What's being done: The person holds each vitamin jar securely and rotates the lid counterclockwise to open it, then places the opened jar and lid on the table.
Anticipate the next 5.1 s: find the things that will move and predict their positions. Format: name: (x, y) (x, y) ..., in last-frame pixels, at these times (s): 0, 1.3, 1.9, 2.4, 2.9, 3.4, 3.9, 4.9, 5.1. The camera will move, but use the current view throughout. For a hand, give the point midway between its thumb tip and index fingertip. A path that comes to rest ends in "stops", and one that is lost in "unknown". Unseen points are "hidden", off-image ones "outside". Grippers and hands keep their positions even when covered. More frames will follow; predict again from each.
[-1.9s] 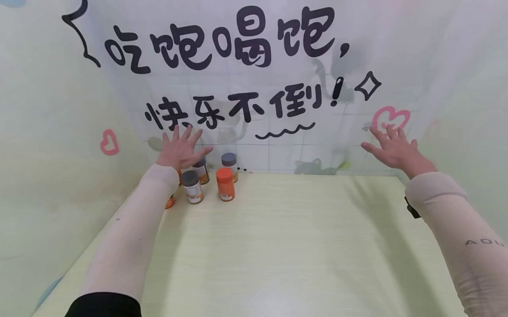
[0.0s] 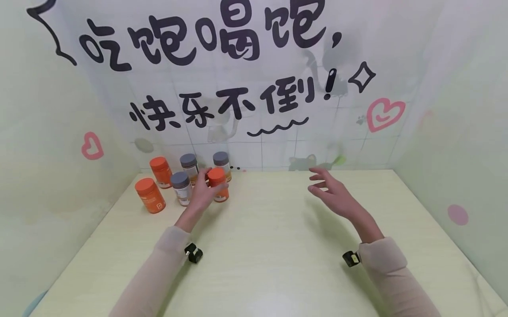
orange vitamin jar: (220, 189) (238, 198) (254, 201) (263, 203) (270, 206) (276, 213) stops
orange jar lid: (217, 175) (238, 180) (262, 186) (274, 192) (282, 197) (287, 204) (291, 207) (291, 203) (291, 203)
left hand: (210, 174) (233, 184) (255, 190) (267, 197) (274, 209) (278, 214) (278, 213) (273, 213) (273, 215)
right hand: (302, 177) (292, 188) (287, 191) (280, 191) (275, 195) (272, 201) (284, 207) stops

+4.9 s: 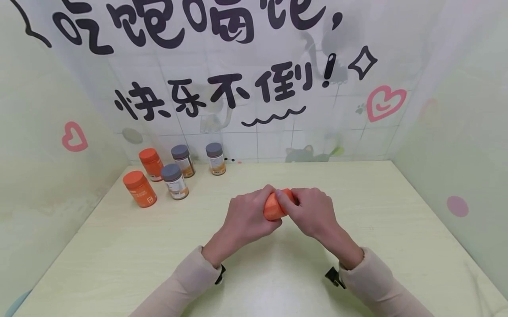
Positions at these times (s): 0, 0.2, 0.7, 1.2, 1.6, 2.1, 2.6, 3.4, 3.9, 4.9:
left hand: (268, 208) (269, 210) (269, 215) stops

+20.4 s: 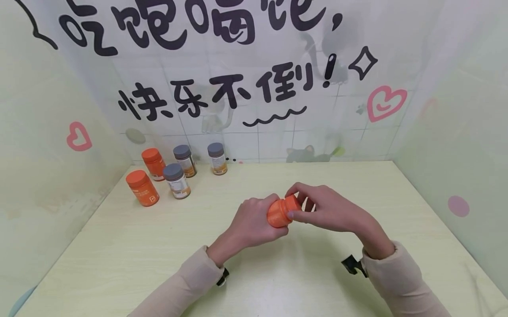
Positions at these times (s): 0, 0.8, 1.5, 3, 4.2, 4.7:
orange vitamin jar: (277, 215) (277, 212) (276, 210) (270, 197) (280, 184) (295, 178)
orange jar lid: (292, 206) (292, 205) (298, 200) (328, 182) (370, 164) (379, 164)
left hand: (275, 220) (274, 218) (274, 215) (277, 200) (282, 180) (295, 173)
right hand: (280, 210) (280, 210) (285, 204) (316, 185) (357, 166) (366, 164)

